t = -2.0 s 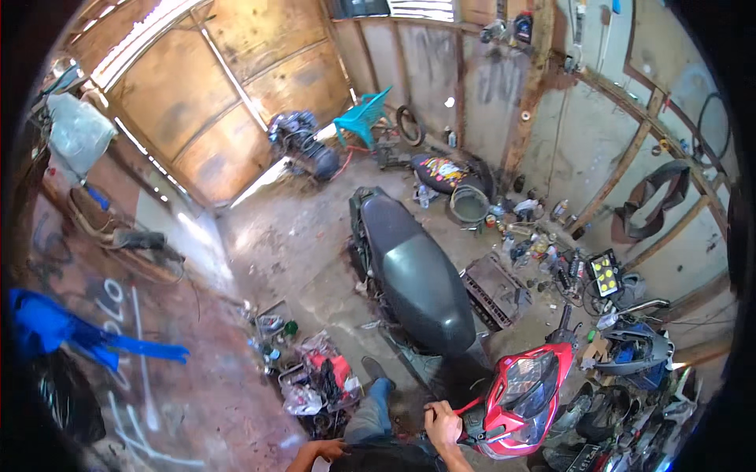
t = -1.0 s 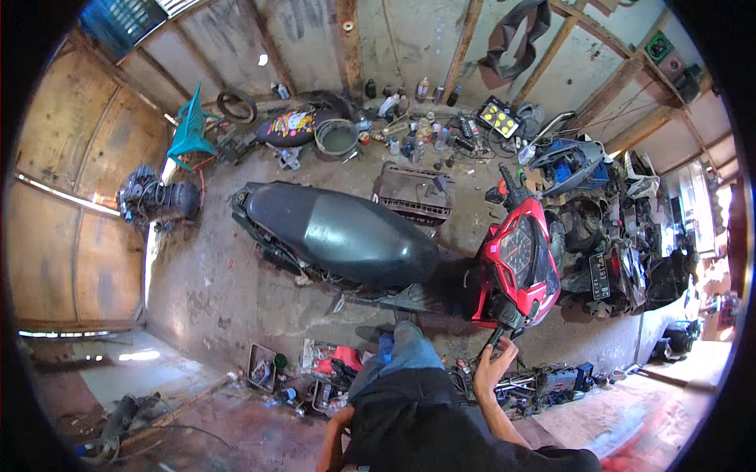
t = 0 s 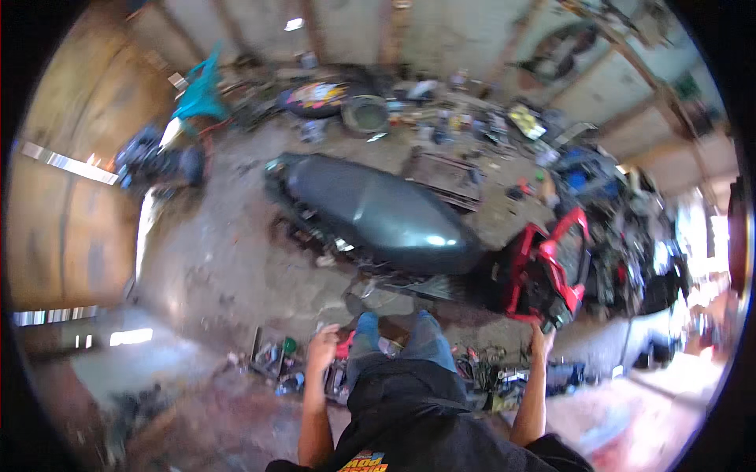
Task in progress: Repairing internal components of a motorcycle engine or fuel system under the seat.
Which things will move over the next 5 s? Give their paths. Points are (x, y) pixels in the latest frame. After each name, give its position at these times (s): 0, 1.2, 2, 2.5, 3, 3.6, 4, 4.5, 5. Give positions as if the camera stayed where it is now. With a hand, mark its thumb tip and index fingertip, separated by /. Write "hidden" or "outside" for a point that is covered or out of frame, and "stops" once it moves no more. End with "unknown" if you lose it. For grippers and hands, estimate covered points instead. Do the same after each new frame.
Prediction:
red scooter handlebar: (552, 269) (586, 267) (559, 257) (574, 262) (585, 251) stops
dark plastic cover panel with round sticker: hidden hidden (638, 274) (638, 274) (638, 274) (638, 274) (638, 274) (637, 275) (655, 280)
left hand: (327, 338)/(331, 332) (478, 312)/(480, 321) (475, 308)/(474, 325) (506, 328)/(499, 341) (536, 311)/(534, 312) (624, 278)/(618, 277) (621, 266)/(613, 264) (619, 267)/(614, 266) (638, 282)/(636, 278)
right hand: (526, 322)/(538, 320) (500, 328)/(510, 327) (549, 356)/(543, 350) (541, 385)/(537, 383) (554, 376)/(545, 379) (601, 382)/(598, 380) (602, 379)/(599, 378) (624, 362)/(622, 360) (631, 351)/(629, 349)

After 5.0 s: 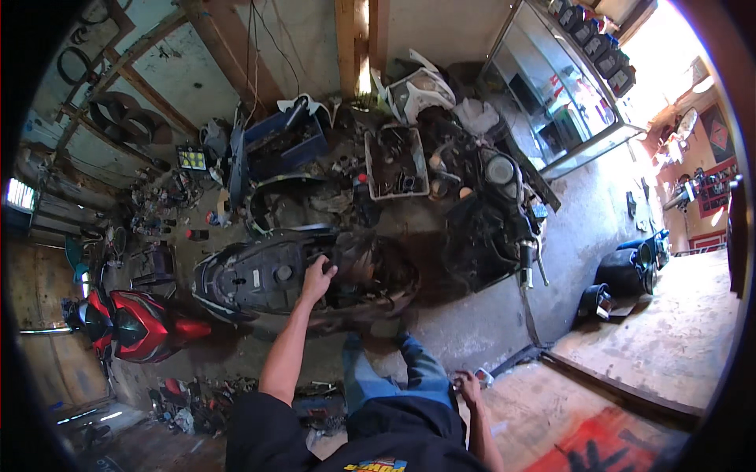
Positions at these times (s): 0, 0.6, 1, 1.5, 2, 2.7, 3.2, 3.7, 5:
dark plastic cover panel with round sticker: (347, 256) (334, 272) (303, 357) (335, 434) (305, 429) (304, 417) (326, 410) (304, 397) (304, 397)
left hand: (334, 269)/(325, 263) (309, 307)/(309, 311) (311, 410)/(311, 408) (362, 451)/(364, 449) (326, 437)/(326, 432) (331, 416)/(334, 412) (335, 409)/(339, 406) (346, 375)/(346, 371) (361, 271)/(349, 257)
right hand: (458, 376)/(454, 372) (468, 358)/(462, 357) (458, 332)/(453, 334) (435, 331)/(435, 333) (437, 359)/(438, 344) (429, 361)/(432, 349) (429, 362)/(434, 350) (426, 347)/(433, 337) (388, 244)/(392, 251)

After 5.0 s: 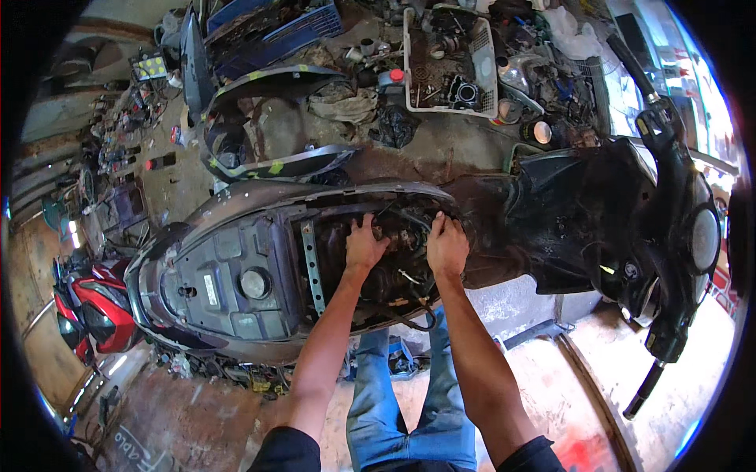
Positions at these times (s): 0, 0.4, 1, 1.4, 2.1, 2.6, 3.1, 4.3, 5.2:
metal carburetor with round cap: (383, 234) (383, 234) (373, 235) (376, 235) (372, 237) stops
left hand: (385, 241)/(368, 216) (386, 244)/(360, 220) (388, 234)/(349, 217) (387, 235)/(346, 217) (386, 241)/(350, 224) (385, 244)/(365, 252) (383, 244)/(365, 247) (363, 254)/(362, 248) (377, 238)/(368, 244)
right hand: (439, 216)/(440, 223) (440, 215)/(441, 222) (440, 214)/(442, 221) (440, 215)/(441, 222) (436, 217)/(437, 224) (440, 215)/(441, 224) (440, 214)/(443, 220) (377, 211)/(388, 221) (361, 223)/(367, 221)

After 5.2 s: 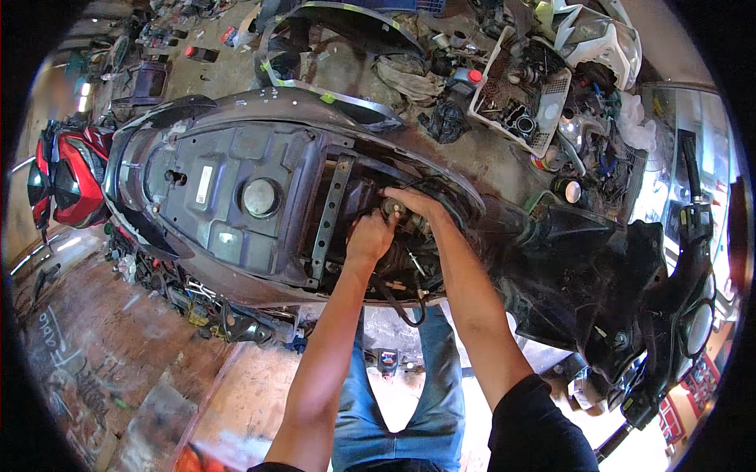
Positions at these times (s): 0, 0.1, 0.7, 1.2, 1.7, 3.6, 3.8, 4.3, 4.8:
metal carburetor with round cap: (393, 209) (382, 212) (375, 209) (381, 205) (382, 205) (389, 214) (393, 214) (395, 217) (397, 220)
left hand: (395, 215)/(382, 217) (384, 215)/(369, 220) (386, 205)/(372, 218) (385, 203)/(373, 215) (382, 206)/(370, 215) (378, 209)/(377, 221) (377, 210)/(378, 222) (381, 212)/(382, 225) (383, 214)/(383, 225)
right hand: (386, 194)/(387, 196) (372, 195)/(373, 198) (377, 186)/(374, 190) (375, 186)/(382, 206) (373, 187)/(378, 207) (385, 186)/(396, 195) (402, 191)/(403, 202) (406, 203)/(401, 204) (407, 210)/(409, 213)

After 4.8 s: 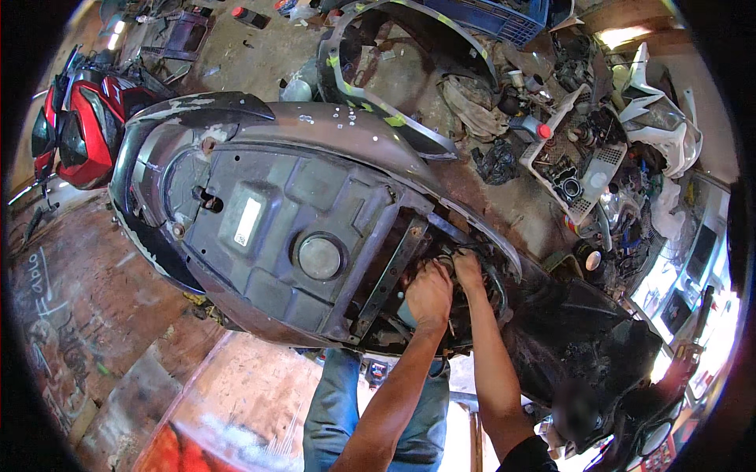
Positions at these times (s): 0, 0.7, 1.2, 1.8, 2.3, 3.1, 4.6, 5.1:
metal carburetor with round cap: (443, 264) (447, 261) (438, 256) (440, 257) (431, 253) (440, 253) (453, 274) (453, 274)
left hand: (436, 263)/(432, 271) (439, 261)/(433, 272) (435, 256)/(426, 263) (434, 253)/(420, 260) (440, 270)/(412, 254) (447, 283)/(425, 249) (415, 287)/(400, 273) (419, 287)/(403, 261)
right hand: (453, 253)/(453, 254) (460, 249)/(459, 246) (434, 249)/(428, 244) (432, 233)/(425, 228) (427, 226)/(415, 224) (440, 224)/(443, 214) (480, 308)/(479, 295) (492, 309)/(494, 297)

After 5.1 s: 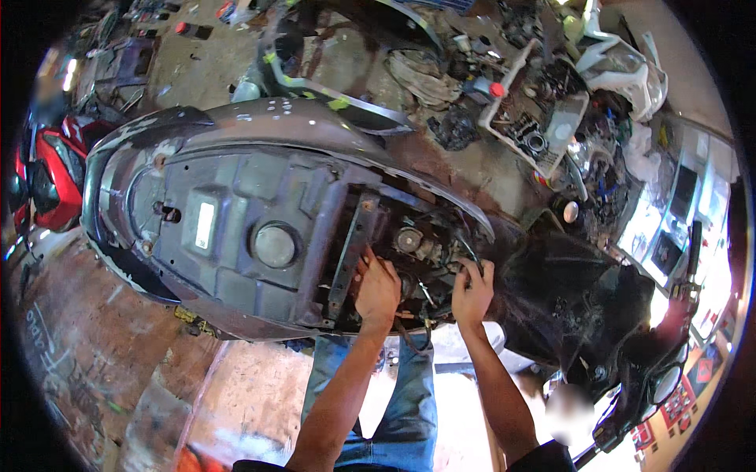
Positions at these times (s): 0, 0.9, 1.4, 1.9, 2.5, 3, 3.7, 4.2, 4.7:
left hand: (385, 263)/(364, 241) (405, 225)/(413, 209) (429, 211)/(431, 206) (434, 209)/(435, 203) (425, 208)/(423, 205) (420, 206)/(418, 209) (426, 207)/(425, 204) (414, 251)/(389, 229) (421, 240)/(384, 217)
right hand: (464, 273)/(464, 261) (462, 273)/(462, 269) (464, 273)/(463, 268) (462, 277)/(461, 273) (463, 277)/(460, 274) (463, 280)/(460, 276) (466, 267)/(480, 253) stops

